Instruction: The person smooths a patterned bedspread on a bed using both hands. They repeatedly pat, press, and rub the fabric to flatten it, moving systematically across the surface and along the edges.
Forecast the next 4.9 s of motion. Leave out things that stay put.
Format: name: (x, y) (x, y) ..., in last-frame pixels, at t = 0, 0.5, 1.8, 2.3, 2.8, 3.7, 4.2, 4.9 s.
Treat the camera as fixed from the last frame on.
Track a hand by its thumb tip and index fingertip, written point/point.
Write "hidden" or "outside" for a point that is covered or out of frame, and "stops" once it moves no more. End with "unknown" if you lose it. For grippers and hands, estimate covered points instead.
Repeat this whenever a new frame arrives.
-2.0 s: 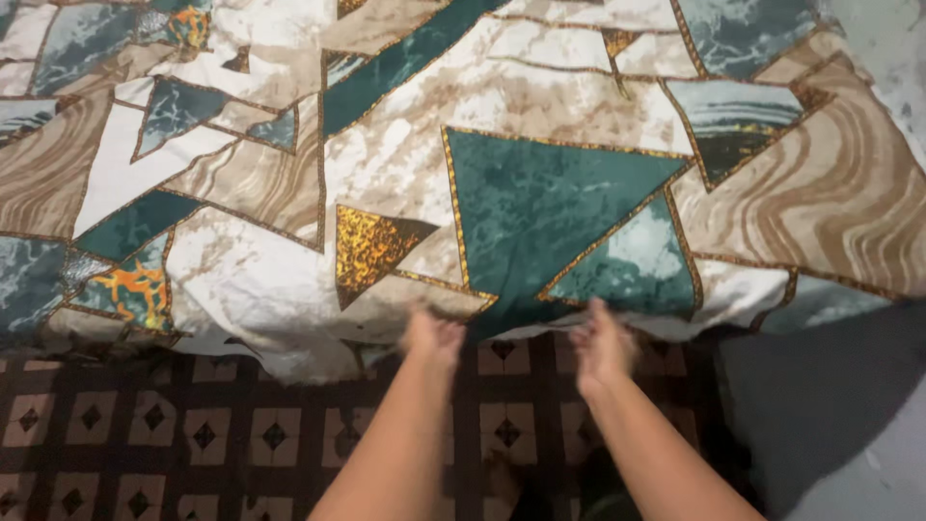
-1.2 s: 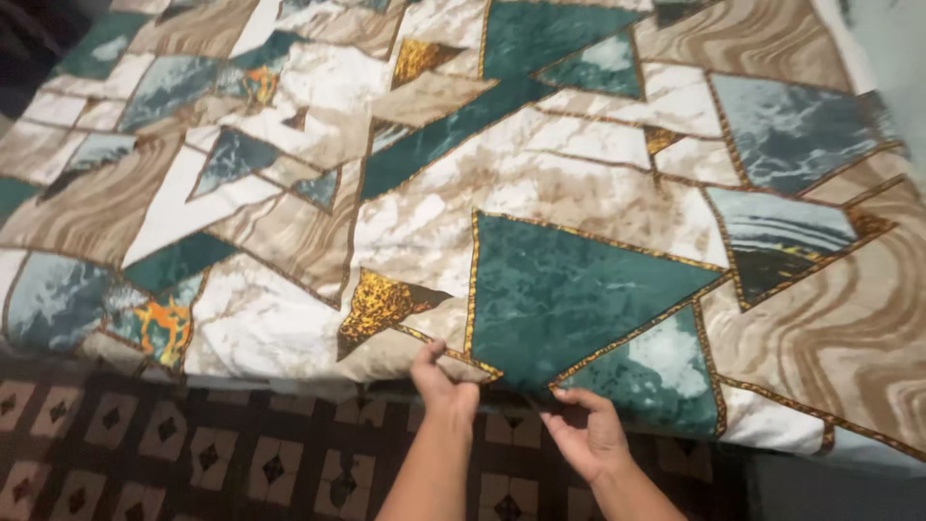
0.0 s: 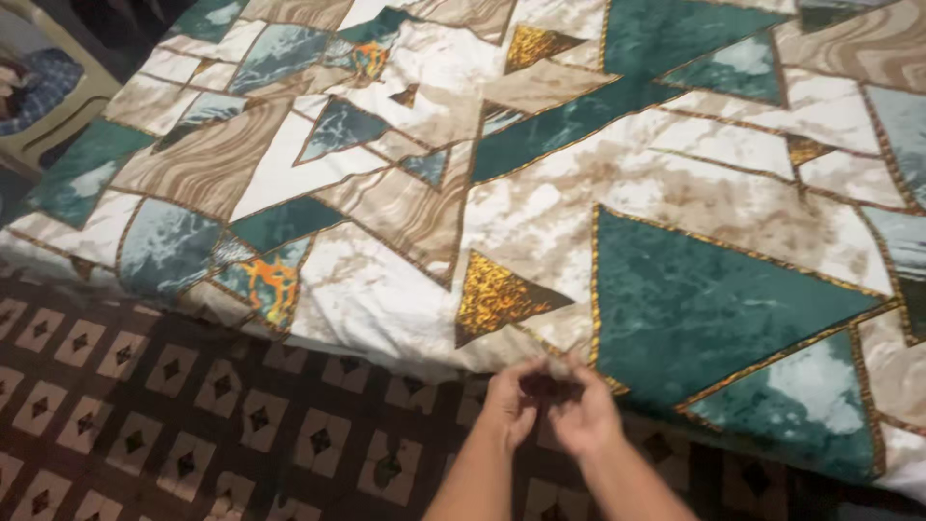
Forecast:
green, white and beige patterned bedspread: (521, 203) (491, 202) (376, 187) (274, 165) (263, 179) (297, 163) (258, 159) (253, 152)
left hand: (535, 359)/(540, 360) (419, 308)/(431, 319) (307, 292)/(331, 299) (198, 245)/(239, 245) (176, 253)/(198, 294) (164, 257)/(187, 258) (153, 264)/(141, 286) (195, 230)/(166, 207)
right hand: (577, 351)/(564, 352) (584, 355)/(576, 348) (360, 297)/(350, 297) (283, 283)/(286, 276) (264, 278)/(272, 269) (239, 295)/(217, 332) (239, 247)/(249, 211) (278, 229)/(291, 198)

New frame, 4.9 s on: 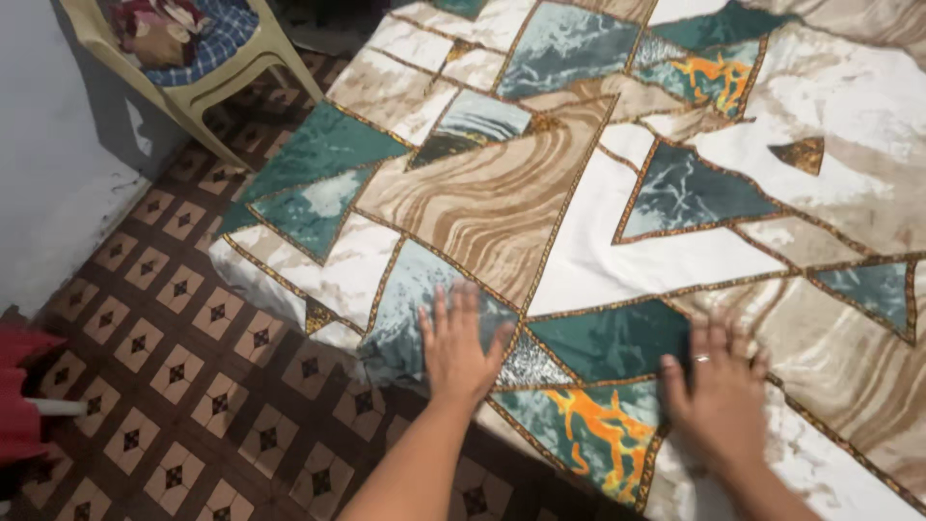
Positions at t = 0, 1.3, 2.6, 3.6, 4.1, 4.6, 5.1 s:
green, white and beige patterned bedspread: (629, 232) (446, 178) (352, 158) (458, 113) (439, 119) (398, 45) (369, 7)
left hand: (510, 323)/(468, 278) (252, 219)/(276, 237) (253, 195)/(255, 188) (278, 182)/(291, 203) (288, 173)/(300, 198) (270, 178)/(278, 193) (243, 148)/(261, 165)
right hand: (660, 364)/(680, 315) (316, 271)/(318, 274) (207, 206)/(223, 205) (286, 217)/(299, 238) (296, 232)/(277, 230) (245, 226)/(264, 228) (185, 219)/(237, 231)

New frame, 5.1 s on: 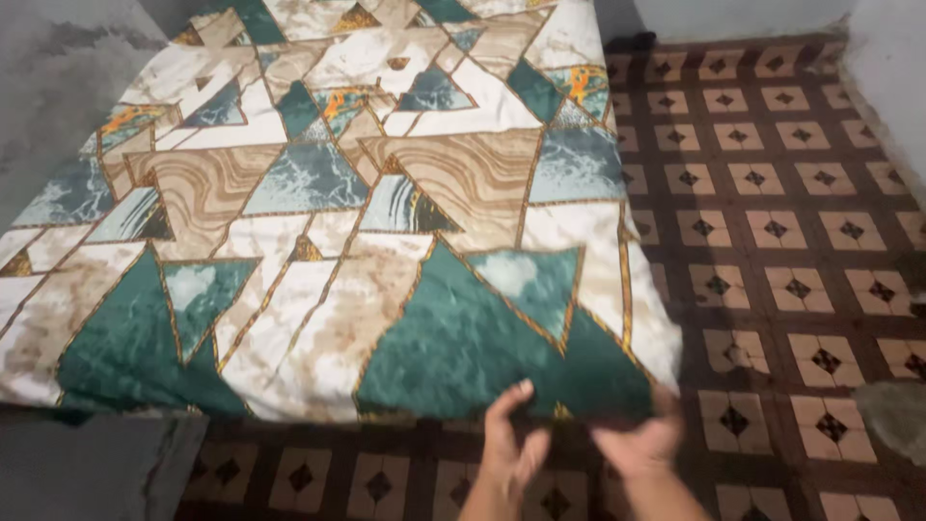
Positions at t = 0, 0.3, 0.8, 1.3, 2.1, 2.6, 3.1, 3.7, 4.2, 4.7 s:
green, white and beige patterned bedspread: (354, 195) (361, 199) (363, 203) (371, 221) (355, 210) (333, 237) (273, 276) (232, 282) (242, 262) (220, 256)
left hand: (528, 385)/(536, 366) (532, 406)/(539, 384) (532, 416)/(533, 445) (527, 387)/(526, 355) (341, 445)/(313, 399) (273, 404)/(255, 364) (198, 359)/(220, 377) (170, 333)/(213, 349) (150, 346)/(188, 356) (111, 342)/(134, 331)
right hand: (665, 383)/(627, 349) (655, 336)/(634, 340) (639, 363)/(632, 367) (627, 376)/(628, 372) (411, 434)/(402, 375) (316, 390)/(315, 338) (275, 371)/(309, 407) (263, 351)/(270, 357) (268, 366)/(267, 369) (246, 361)/(254, 345)

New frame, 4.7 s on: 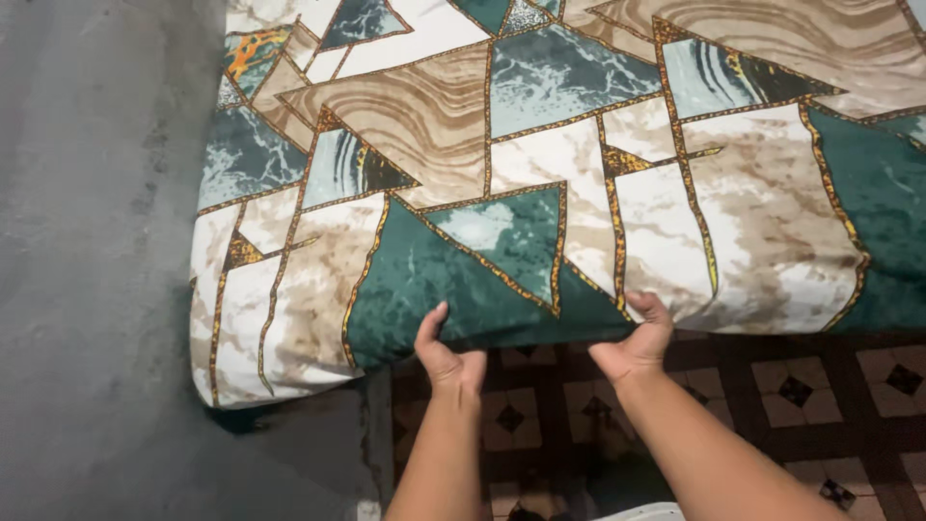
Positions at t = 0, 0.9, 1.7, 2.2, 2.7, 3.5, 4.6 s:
green, white and beige patterned bedspread: (550, 174) (576, 163) (531, 166) (445, 183) (316, 185) (436, 161) (360, 151)
left hand: (442, 306)/(445, 289) (412, 309)/(427, 295) (333, 379)/(374, 400) (217, 361)/(268, 353) (118, 278)/(139, 254) (234, 370)/(236, 373) (256, 272)/(223, 251)
right hand: (631, 294)/(617, 275) (654, 292)/(603, 291) (522, 328)/(539, 361) (396, 374)/(402, 379) (266, 297)/(272, 280) (287, 353)/(289, 388) (279, 286)/(286, 243)

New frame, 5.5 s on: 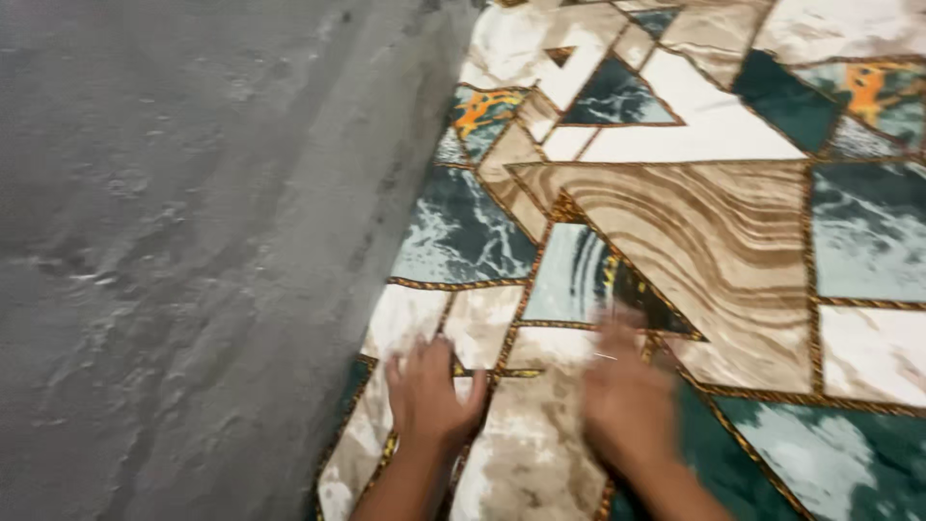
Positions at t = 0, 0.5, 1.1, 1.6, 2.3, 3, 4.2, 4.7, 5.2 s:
green, white and beige patterned bedspread: (651, 260) (761, 261) (828, 290) (878, 279) outside (904, 256) outside outside outside
left hand: (471, 369)/(446, 335) (559, 359)/(544, 316) (804, 364)/(788, 321) (862, 398)/(798, 326) outside outside outside outside outside
right hand: (586, 372)/(596, 335) (760, 398)/(757, 384) (806, 390)/(816, 340) outside outside outside outside outside outside

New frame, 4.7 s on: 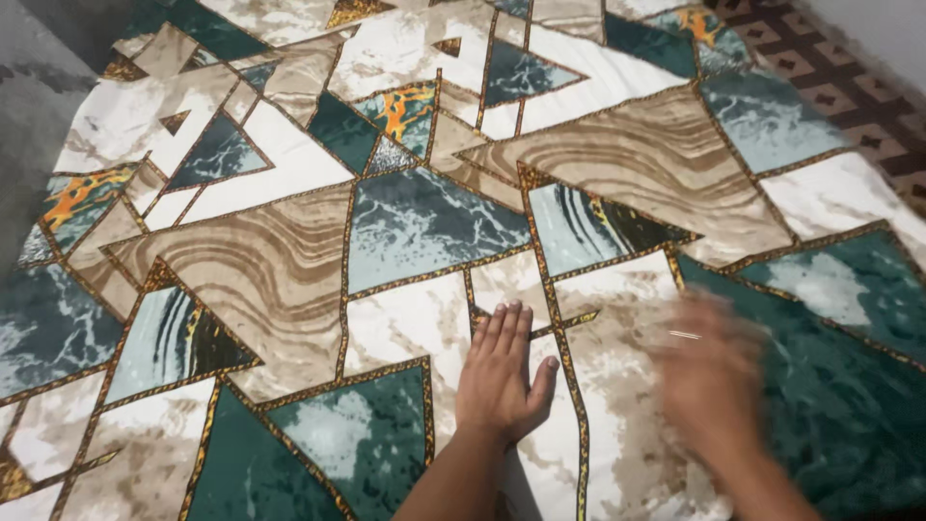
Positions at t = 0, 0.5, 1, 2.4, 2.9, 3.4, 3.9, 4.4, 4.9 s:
green, white and beige patterned bedspread: (441, 260) (435, 245) (434, 243) (510, 232) (567, 220) (572, 232) (553, 232) (564, 238) (552, 269)
left hand: (550, 356)/(522, 305) (549, 359)/(522, 306) (548, 360)/(520, 307) (649, 304)/(619, 281) (847, 347)/(780, 285) (842, 350)/(781, 285) (843, 349)/(780, 284) (840, 351)/(780, 286) (833, 354)/(772, 289)
right hand: (665, 355)/(673, 318) (743, 354)/(777, 307) (602, 389)/(612, 334) (738, 340)/(743, 295) (907, 341)/(911, 292) (897, 345)/(913, 287) outside outside (914, 386)/(922, 325)

